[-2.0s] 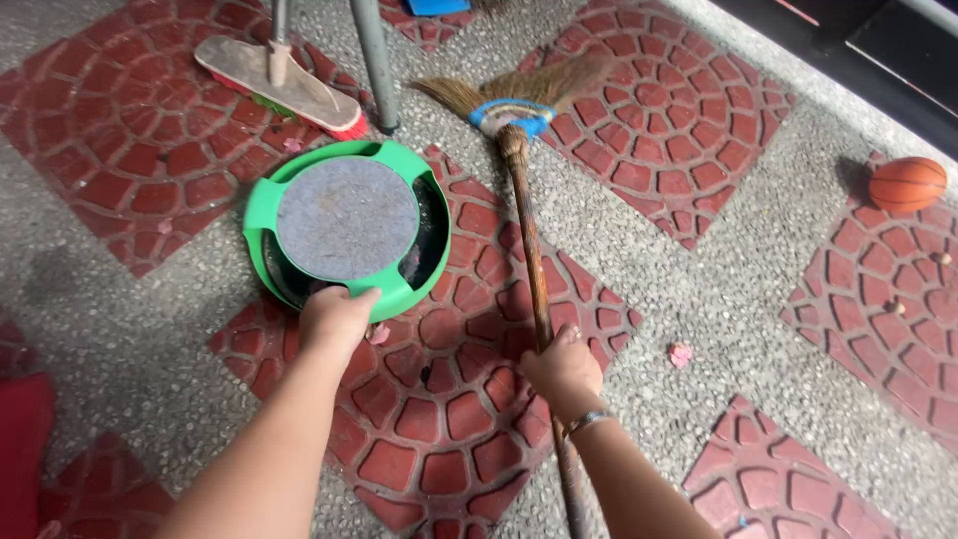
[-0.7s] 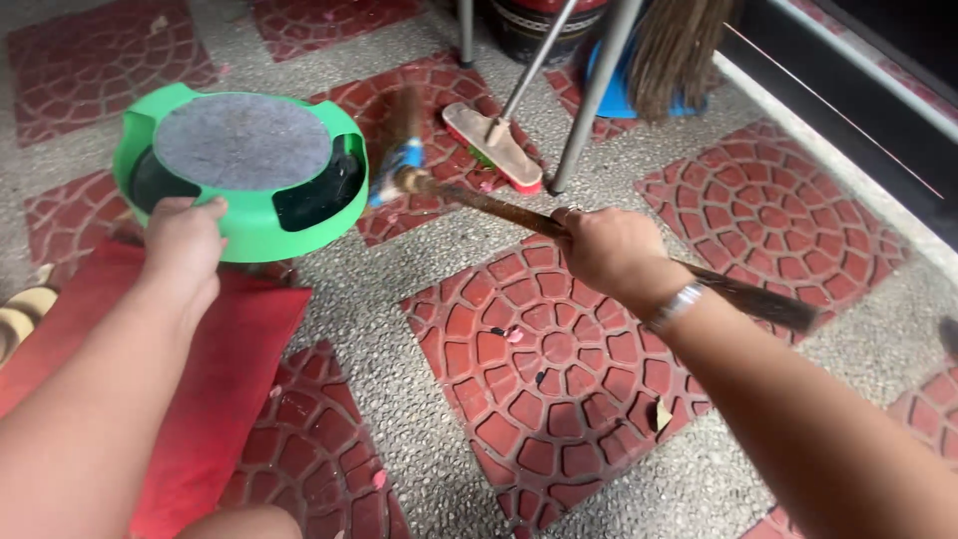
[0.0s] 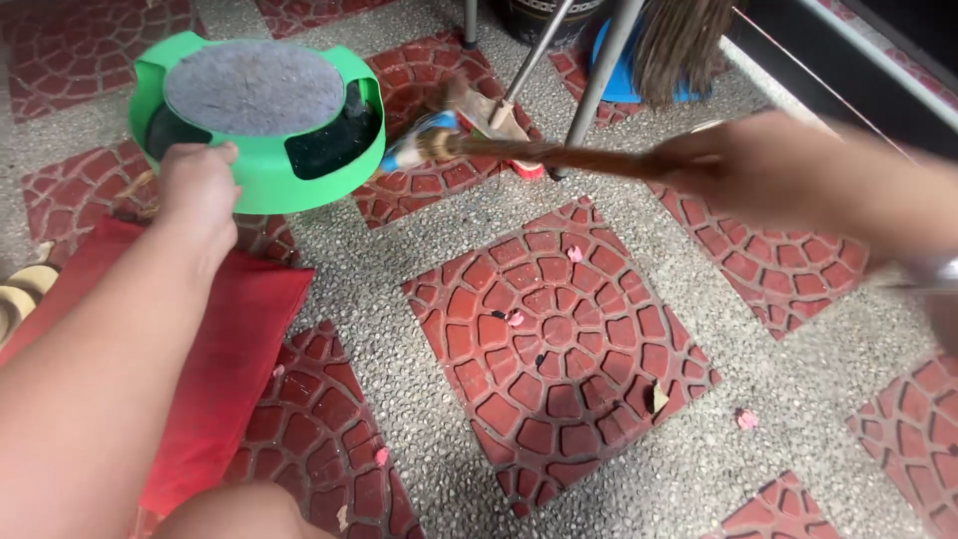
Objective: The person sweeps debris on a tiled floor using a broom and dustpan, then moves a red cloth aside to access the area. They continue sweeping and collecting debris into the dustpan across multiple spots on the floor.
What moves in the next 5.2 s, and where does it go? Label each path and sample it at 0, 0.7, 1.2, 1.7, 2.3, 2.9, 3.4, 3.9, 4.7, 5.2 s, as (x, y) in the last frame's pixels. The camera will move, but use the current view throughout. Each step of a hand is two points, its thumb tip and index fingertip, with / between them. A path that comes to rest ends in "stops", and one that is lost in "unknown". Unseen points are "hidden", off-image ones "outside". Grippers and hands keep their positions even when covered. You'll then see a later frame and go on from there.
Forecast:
soft grass broom with wooden handle: (446, 145) (580, 254) (493, 226) (508, 231) (526, 236) (548, 252) (360, 194) (411, 196) hidden hidden
round green cat toy with gray pad: (257, 120) (265, 112) (304, 100) (275, 95) (255, 85) (234, 101) (220, 103) (252, 94) (353, 158) (332, 130)
left hand: (232, 140)/(217, 149) (231, 126)/(220, 132) (256, 119)/(249, 120) (241, 118)/(229, 123) (232, 107)/(220, 114) (208, 112)/(192, 119) (180, 118)/(167, 113) (216, 108)/(211, 112) (332, 196)/(326, 197) (333, 174)/(322, 154)
right hand: (667, 170)/(646, 172) (876, 232)/(825, 210) (652, 243)/(639, 248) unknown

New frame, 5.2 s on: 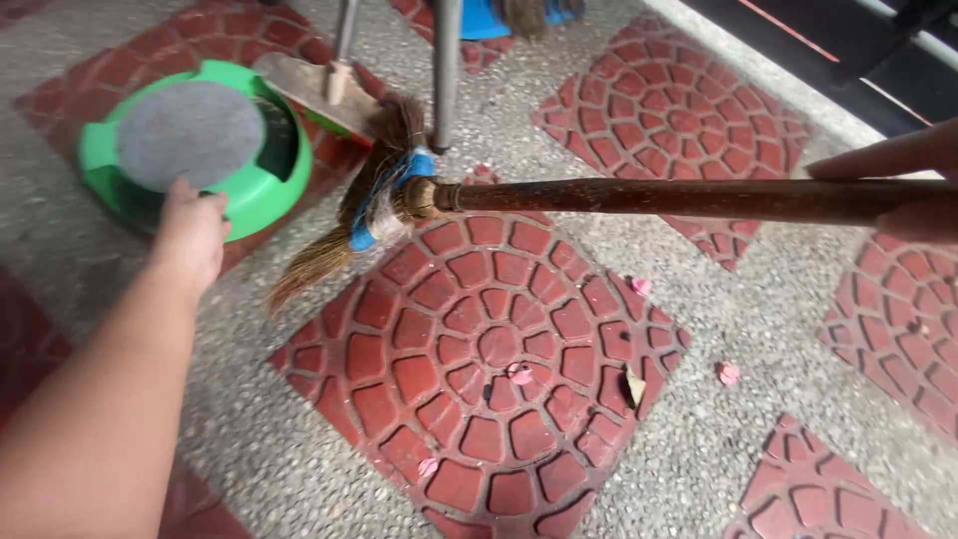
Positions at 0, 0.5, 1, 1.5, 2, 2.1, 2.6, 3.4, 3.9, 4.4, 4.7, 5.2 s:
soft grass broom with wooden handle: hidden (122, 97) outside outside outside outside hidden outside outside outside outside outside
round green cat toy with gray pad: (195, 150) (206, 170) stops
red cloth cushion: (12, 504) (12, 504) outside hidden hidden hidden hidden hidden hidden hidden hidden hidden
left hand: (232, 198)/(213, 178) outside outside outside unknown

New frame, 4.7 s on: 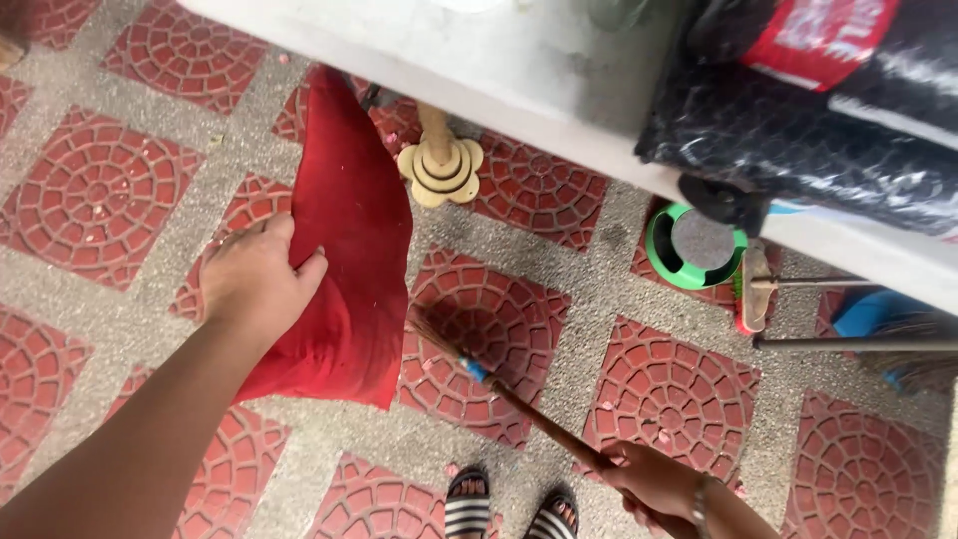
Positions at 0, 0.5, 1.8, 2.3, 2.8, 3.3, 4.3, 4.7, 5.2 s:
soft grass broom with wooden handle: (497, 386) (610, 177) (742, 242) (672, 242) (573, 206) (573, 216) (751, 498) outside outside
red cloth cushion: (347, 255) (370, 203) (547, 183) stops
left hand: (318, 253)/(283, 254) (356, 187)/(319, 184) (470, 119)/(449, 133) (497, 255)/(465, 228) (477, 297)/(444, 271) (486, 307)/(460, 293) (610, 413)/(600, 397) (707, 462)/(692, 432) (916, 507)/(891, 467)
right hand: (608, 472)/(598, 463) (634, 272)/(634, 267) (781, 311)/(765, 291) (728, 334)/(720, 316) (624, 306)/(628, 284) (651, 343)/(655, 318) outside outside outside

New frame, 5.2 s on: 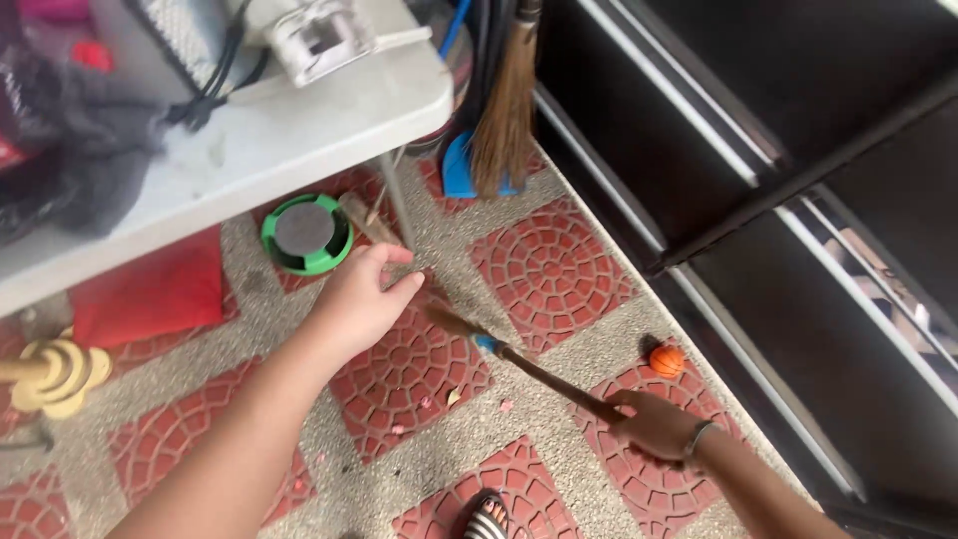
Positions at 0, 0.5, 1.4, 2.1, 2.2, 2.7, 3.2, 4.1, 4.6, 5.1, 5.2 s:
soft grass broom with wooden handle: (506, 353) (560, 261) (563, 118) (594, 106) (596, 107) (641, 161) (674, 125) (654, 138) (646, 115) (670, 127) (666, 135)
floor scrub brush with blue handle: (368, 222) (368, 222) (478, 23) (464, 103) (463, 103) (433, 234) (544, 219) (557, 250) stops
blue dustpan with black handle: (464, 168) (464, 168) (464, 168) (464, 168) (464, 168) (464, 168) (464, 168) (464, 168) (516, 155) (499, 195) (492, 198)
stiff stick broom: (506, 112) (506, 112) (506, 112) (506, 112) (506, 112) (506, 112) (506, 112) (584, 80) (593, 75) (582, 89) (580, 92)
left hand: (417, 276)/(409, 262) (498, 110)/(469, 102) outside (500, 37)/(488, 38) (498, 39)/(487, 41) (539, 21)/(519, 11) outside (574, 21)/(552, 9) (584, 59)/(576, 53) (541, 87)/(530, 91) (526, 88)/(512, 94)
right hand: (613, 436)/(599, 413) (647, 273)/(631, 287) outside outside outside outside outside outside outside outside outside

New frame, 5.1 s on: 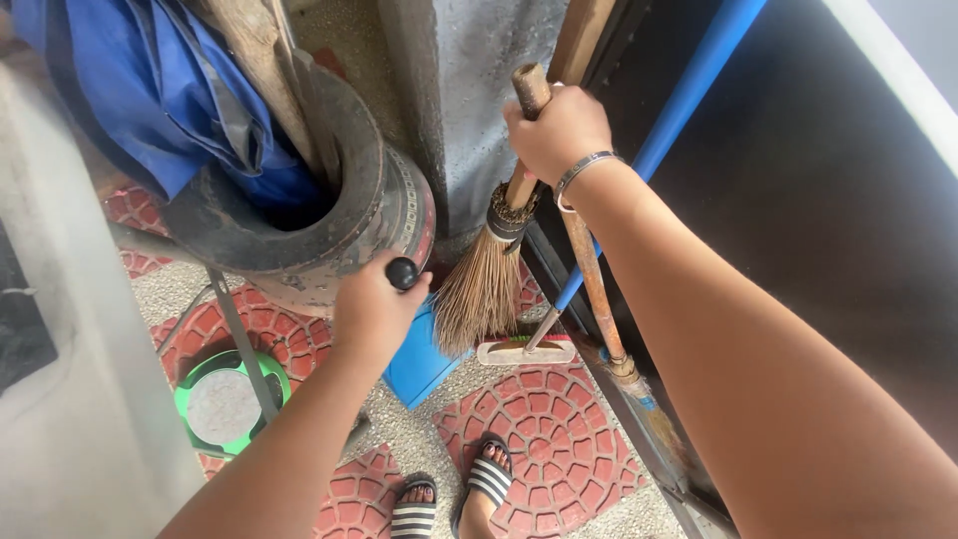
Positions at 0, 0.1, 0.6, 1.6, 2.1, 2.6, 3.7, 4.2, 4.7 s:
soft grass broom with wooden handle: (618, 361) (615, 366) (603, 379) outside outside (419, 394) (482, 418) (482, 441) (476, 412)
blue dustpan with black handle: (419, 364) (412, 366) (391, 384) (436, 468) outside outside outside outside outside
stiff stick broom: (494, 258) (491, 258) (474, 242) outside stops
left hand: (427, 277)/(414, 282) (406, 282)/(387, 294) (358, 304)/(340, 311) (376, 459)/(356, 460) outside outside outside outside outside
right hand: (510, 106)/(528, 133) (508, 104)/(528, 126) (494, 98)/(516, 118) (612, 494)/(569, 457) outside/(578, 520) (537, 435)/(526, 387) (589, 370)/(579, 350) (608, 463)/(575, 428) (603, 436)/(594, 420)

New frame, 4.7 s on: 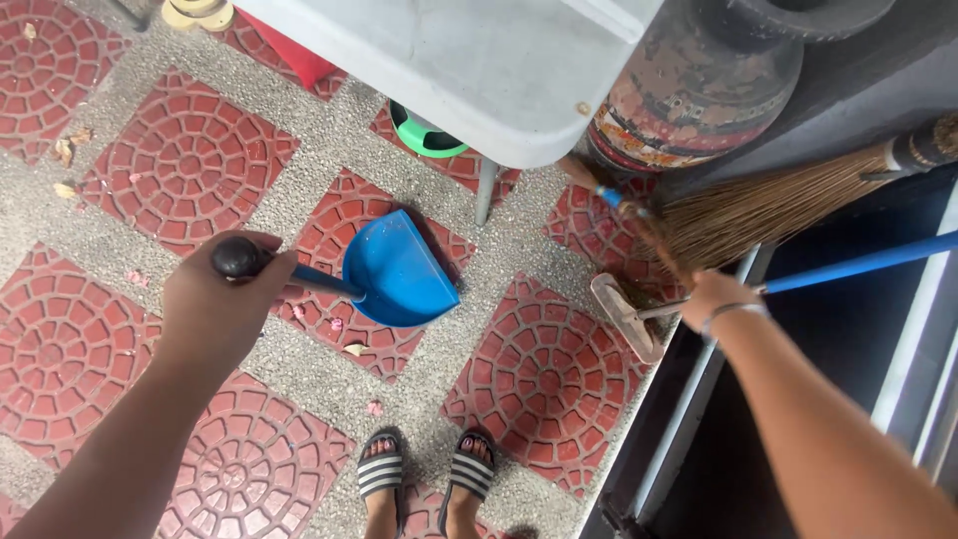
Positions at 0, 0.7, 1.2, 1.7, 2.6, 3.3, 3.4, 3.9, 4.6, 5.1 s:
soft grass broom with wooden handle: (635, 217) (570, 213) (581, 252) (479, 310) (565, 347) (547, 382) (555, 420) (480, 344) (444, 338) (338, 343)
blue dustpan with black handle: (397, 271) (385, 280) (371, 287) (336, 295) (222, 294) (248, 302) (244, 322) (194, 371) (152, 392) (128, 384)
left hand: (289, 257)/(277, 251) (263, 260)/(252, 256) (250, 277)/(240, 271) (200, 294)/(192, 286) (121, 273)/(116, 264) (104, 291)/(97, 278) (97, 299)/(89, 287) (32, 350)/(24, 340) outside outside
right hand: (699, 312)/(689, 306) (658, 287)/(633, 251) (677, 319)/(666, 308) (605, 390)/(595, 359) (606, 447)/(597, 437) (582, 502)/(580, 478) (572, 497)/(571, 489) (543, 462)/(541, 436) (507, 463)/(523, 420) (443, 452)/(456, 417)

